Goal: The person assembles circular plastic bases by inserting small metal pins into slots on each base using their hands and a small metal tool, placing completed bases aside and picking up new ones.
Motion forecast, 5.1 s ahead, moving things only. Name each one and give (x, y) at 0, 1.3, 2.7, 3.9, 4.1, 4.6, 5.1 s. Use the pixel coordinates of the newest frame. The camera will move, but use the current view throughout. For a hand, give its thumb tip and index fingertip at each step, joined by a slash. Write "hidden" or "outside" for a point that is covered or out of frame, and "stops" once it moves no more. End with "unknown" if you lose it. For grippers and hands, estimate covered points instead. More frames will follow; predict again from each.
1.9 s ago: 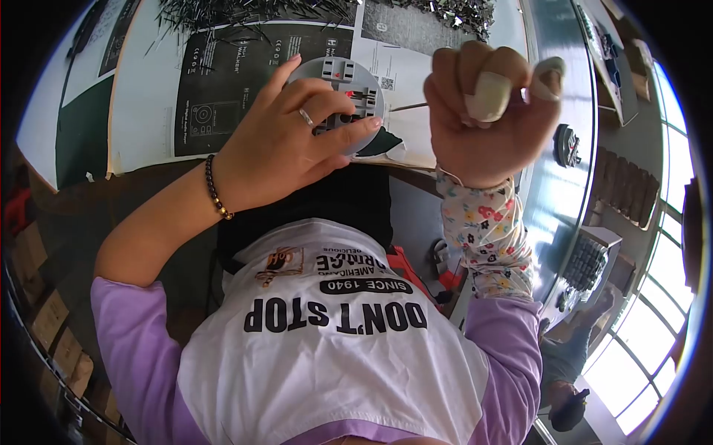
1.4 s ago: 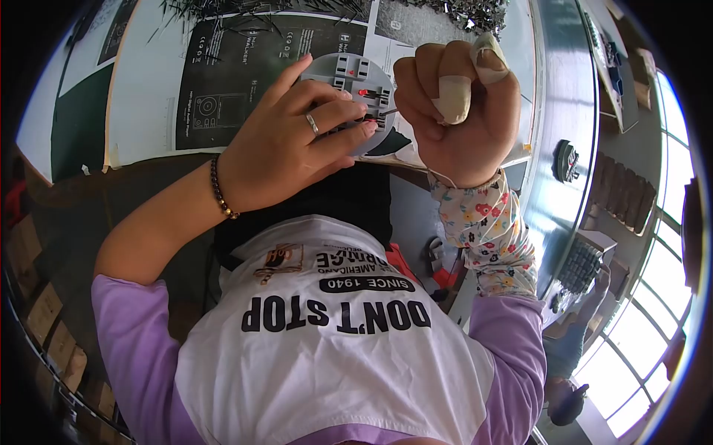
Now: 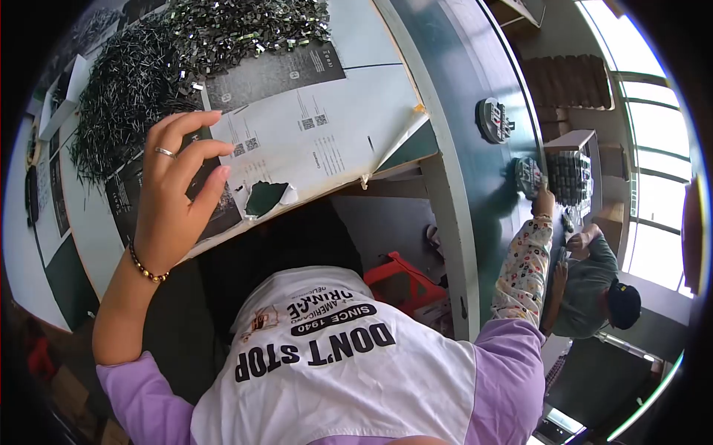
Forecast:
round gray plastic base: (494, 120) (396, 34) (206, 179) (223, 181) (223, 181) (223, 185) (225, 188)
left hand: (221, 171)/(224, 156) (246, 140)/(251, 136) (204, 172)/(203, 145) (225, 200)/(222, 190) (235, 195)/(223, 195) (233, 197)/(221, 203) (233, 197)/(220, 202)
right hand: (543, 174)/(540, 175) (429, 43)/(423, 33) (297, 74)/(286, 63) (280, 211)/(259, 208) (275, 202)/(253, 196) (272, 179)/(249, 172) (276, 178)/(254, 171)

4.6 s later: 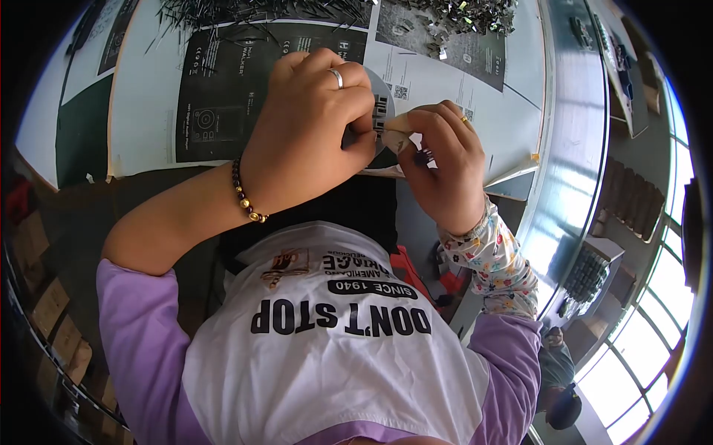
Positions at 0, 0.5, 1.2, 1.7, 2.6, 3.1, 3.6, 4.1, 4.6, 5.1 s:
small screwdriver-like metal tool: (424, 157) (429, 157) (423, 154) (449, 150) (490, 144) (473, 78) (460, 108) (460, 123) (425, 116) (425, 109)
thin dark metal pin: hidden hidden hidden hidden hidden hidden (348, 86) (353, 122) (366, 115) (377, 124)
left hand: (360, 132)/(348, 131) (359, 132)/(349, 129) (354, 133)/(347, 125) (353, 134)/(353, 123) (223, 32)/(217, 28) (221, 17)/(214, 17) (314, 79)/(326, 70) (335, 118)/(339, 110) (342, 119)/(347, 114) (360, 117)/(361, 111)
right hand: (412, 141)/(403, 121) (415, 142)/(405, 122) (412, 142)/(398, 123) (403, 149)/(383, 123) (471, 121)/(459, 92) (458, 68)/(458, 58) (451, 106)/(453, 95) (445, 118)/(438, 104) (406, 121)/(393, 112) (400, 118)/(385, 111)

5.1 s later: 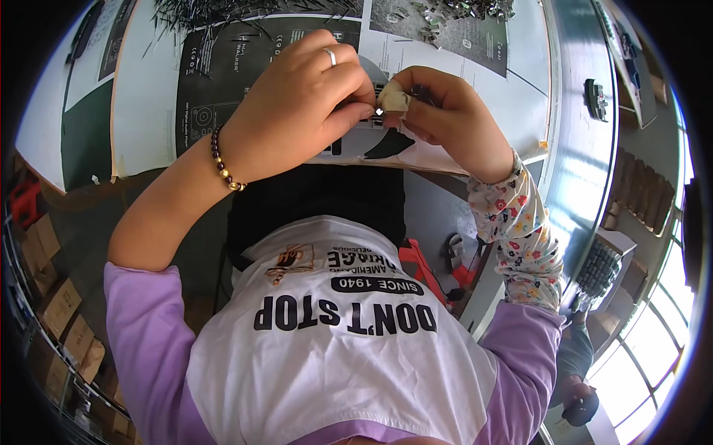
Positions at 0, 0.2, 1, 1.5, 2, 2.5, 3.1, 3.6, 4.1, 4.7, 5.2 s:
round gray plastic base: (348, 107) (346, 107) (345, 104) (345, 105) (341, 104) (342, 104) (332, 105) (584, 232) (587, 240) (596, 274) hidden
round gray plastic base: (595, 99) (595, 99) (595, 99) (595, 99) (595, 99) (595, 99) (595, 99) (595, 99) (597, 172) (338, 86) (346, 95)
small screwdriver-like metal tool: (423, 95) (423, 88) hidden hidden (382, 110) (377, 116) (467, 130) hidden hidden (463, 68) (468, 121)
left hand: (356, 106)/(355, 99) (355, 107)/(352, 102) (348, 136)/(355, 112) (341, 159)/(362, 121) (337, 160)/(365, 125) (336, 158)/(366, 125) (338, 157)/(363, 126) (409, 57)/(469, 25) (406, 108)/(439, 91) (330, 104)/(333, 35) (414, 71)/(414, 51)
right hand: (397, 105)/(382, 99) (398, 102)/(381, 97) (408, 133)/(389, 113) (399, 150)/(391, 115) (537, 66)/(468, 114) (494, 59)/(440, 115) (554, 123)/(463, 117) (593, 237)/(595, 235) (593, 167)/(595, 170) (456, 55)/(454, 41) (448, 68)/(444, 45)

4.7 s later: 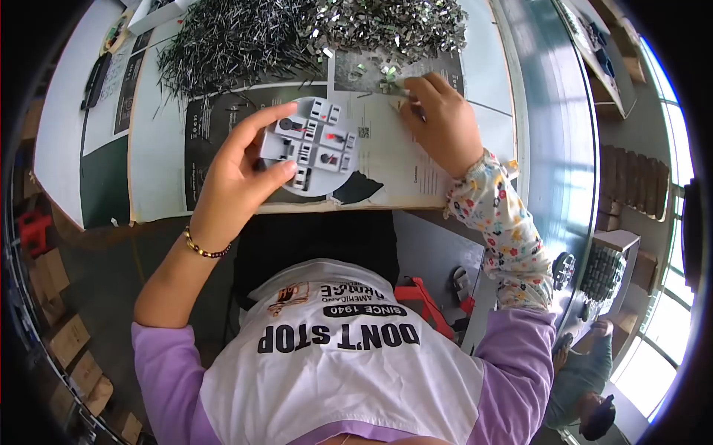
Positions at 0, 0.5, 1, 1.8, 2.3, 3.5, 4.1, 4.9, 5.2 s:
round gray plastic base: (310, 146) (309, 156) (310, 151) (319, 156) stops
small screwdriver-like metal tool: (418, 110) (405, 160) (398, 170) (389, 182) (384, 178) hidden (417, 109) (421, 129) (411, 158)
thin dark metal pin: hidden hidden hidden hidden hidden hidden hidden (244, 90) (313, 133)
left hand: (301, 163)/(298, 105) (356, 129)/(356, 112) (310, 142)/(318, 129) (328, 168)/(316, 167) (328, 168)/(313, 165) (323, 176)/(318, 165) (228, 105)/(230, 95) (229, 92)/(235, 82) (297, 140)/(302, 130)
right hand: (410, 99)/(406, 87) (385, 119)/(375, 103) (366, 177)/(352, 164) (374, 175)/(365, 157) (371, 174)/(361, 158) (377, 194)/(346, 157) (407, 99)/(400, 87) (403, 125)/(402, 113) (413, 154)/(402, 142)

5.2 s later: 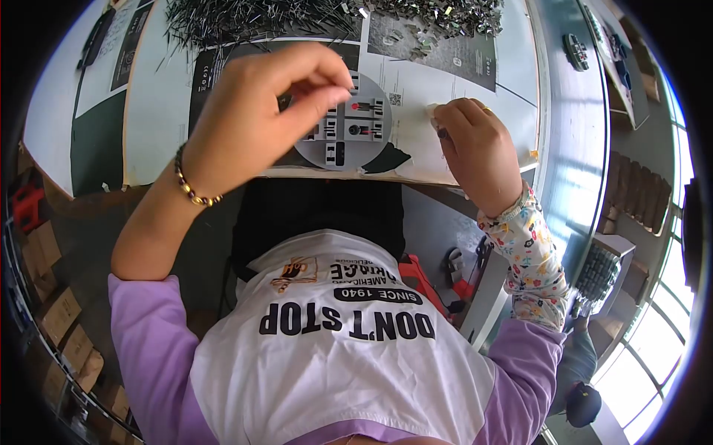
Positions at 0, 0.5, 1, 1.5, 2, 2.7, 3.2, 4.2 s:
small screwdriver-like metal tool: (443, 133) (447, 132) (440, 119) (419, 110) hidden hidden hidden (389, 128)
thin dark metal pin: (352, 91) (364, 126) (361, 117) (374, 129) (372, 126) hidden hidden hidden
left hand: (332, 97)/(340, 86) (347, 125)/(351, 120) (348, 121)/(352, 115) (358, 127)/(359, 118) (361, 127)/(355, 119) (358, 144)/(356, 136) (351, 142)/(357, 129) (343, 177)/(362, 139)
right hand: (445, 129)/(436, 115) (446, 130)/(440, 117) (415, 121)/(406, 113) (393, 122)/(383, 120) (393, 119)/(384, 115) (403, 132)/(391, 119) (397, 136)/(386, 126) (524, 74)/(470, 131)

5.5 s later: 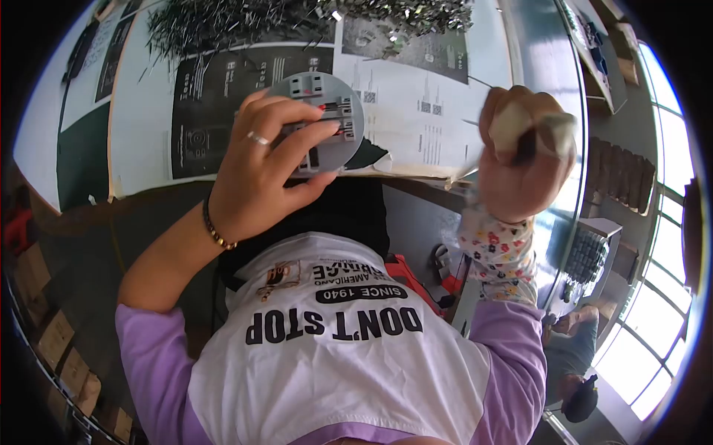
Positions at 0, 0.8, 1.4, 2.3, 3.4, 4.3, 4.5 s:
round gray plastic base: (314, 123) (553, 229) (554, 237) (558, 268) (558, 268) hidden hidden
round gray plastic base: (541, 70) (541, 70) (568, 133) (324, 124) (331, 117) (322, 123) (321, 123)
left hand: (323, 171)/(346, 126) (403, 108)/(428, 94) (440, 130)/(451, 101) (401, 64)/(394, 57) (341, 139)/(335, 132) (334, 138)/(322, 132) (333, 137)/(323, 130)
right hand: (525, 100)/(488, 99) (573, 230)/(572, 228) (559, 119)/(557, 105) (438, 46)/(432, 35) (381, 177)/(370, 166) (382, 142)/(370, 127) (379, 140)/(365, 125)

